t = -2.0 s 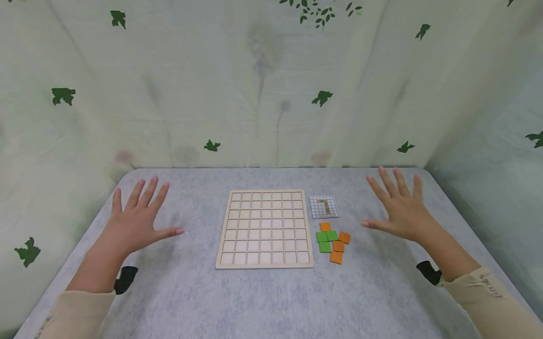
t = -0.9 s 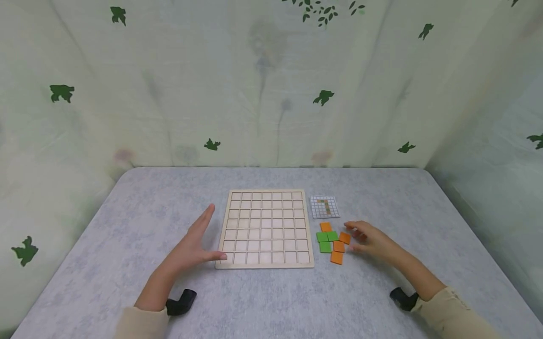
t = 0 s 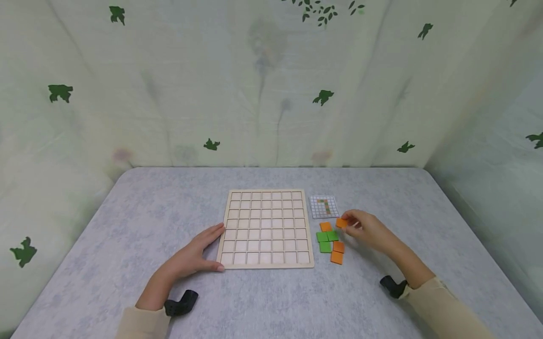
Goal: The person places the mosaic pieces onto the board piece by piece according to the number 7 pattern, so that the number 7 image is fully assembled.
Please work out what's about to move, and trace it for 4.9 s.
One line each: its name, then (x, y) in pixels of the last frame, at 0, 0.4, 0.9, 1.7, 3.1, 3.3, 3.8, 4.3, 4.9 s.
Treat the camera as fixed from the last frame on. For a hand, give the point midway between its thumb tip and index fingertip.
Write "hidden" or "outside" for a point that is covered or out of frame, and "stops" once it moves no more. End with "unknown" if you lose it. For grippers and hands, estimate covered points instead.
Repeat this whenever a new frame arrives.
orange square tile: (342, 223) (310, 201) (262, 191) (257, 204) stops
green square tile: (333, 236) (333, 236) (333, 236) (333, 236) (333, 236) (333, 236) (332, 237) (332, 236) (305, 206)
right hand: (332, 224) (302, 202) (256, 192) (248, 204) (314, 226) (322, 233) (323, 237) (324, 236) (296, 207)

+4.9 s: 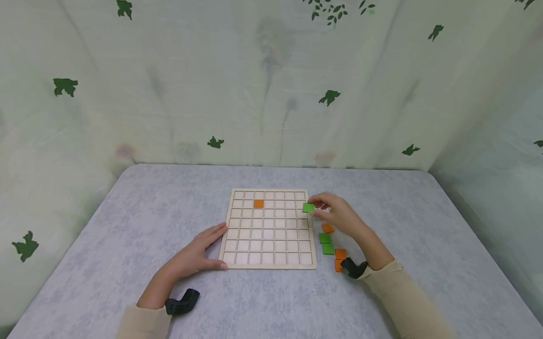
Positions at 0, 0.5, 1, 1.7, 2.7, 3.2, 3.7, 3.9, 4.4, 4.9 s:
green square tile: (309, 207) (276, 195) (271, 204) stops
orange square tile: (328, 228) hidden hidden hidden (328, 228) (329, 227) (304, 201) (291, 192) (282, 200) (279, 204)
right hand: (300, 208) (269, 194) (263, 203) (264, 198) (318, 227) (320, 227) (295, 201) (283, 192) (274, 199) (271, 204)

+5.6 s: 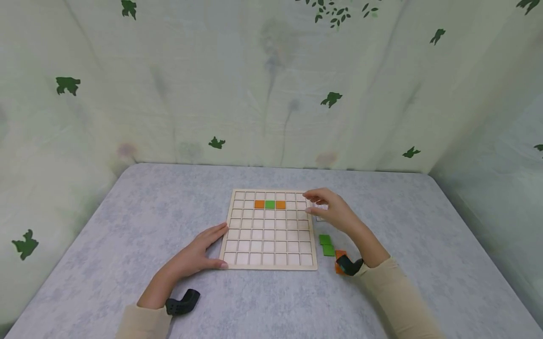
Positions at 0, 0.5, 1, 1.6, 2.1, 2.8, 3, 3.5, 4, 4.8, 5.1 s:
green square tile: (325, 239) (325, 239) (325, 237) (318, 224) (286, 200) (280, 214) stops
orange square tile: (340, 253) (340, 253) (340, 253) (340, 253) (340, 253) (340, 253) (340, 253) (340, 253) (340, 253) (340, 253) (337, 240)
right hand: (296, 203) (316, 231) (315, 235) (308, 225) (278, 200) (272, 213) (273, 212) (299, 211) (329, 242) (332, 253) (329, 241)

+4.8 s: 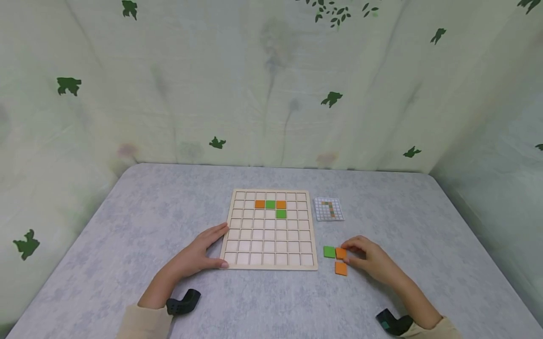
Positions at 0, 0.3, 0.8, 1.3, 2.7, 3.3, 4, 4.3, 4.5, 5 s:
orange square tile: (341, 253) (337, 240) (298, 217) (282, 223) stops
green square tile: (329, 251) (329, 251) (329, 251) (329, 251) (329, 251) (324, 245) (286, 231) (282, 234) stops
right hand: (333, 253) (330, 241) (290, 219) (274, 223) (315, 248) (312, 246) (276, 231) (272, 234) (270, 236) (293, 226)

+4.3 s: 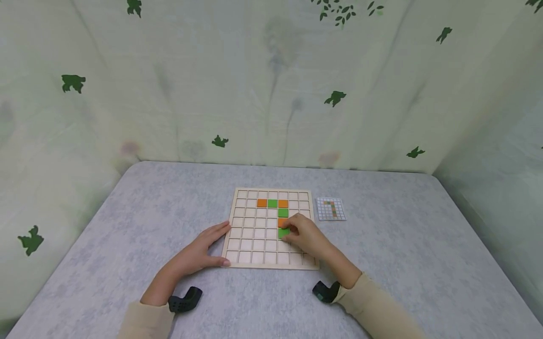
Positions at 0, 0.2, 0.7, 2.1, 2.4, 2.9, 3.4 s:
orange square tile: (342, 269) (342, 269) (342, 269) (329, 248) (311, 241) (288, 245) hidden
right hand: (274, 234) (272, 235) (295, 226) (317, 249) (301, 242) (278, 245) unknown

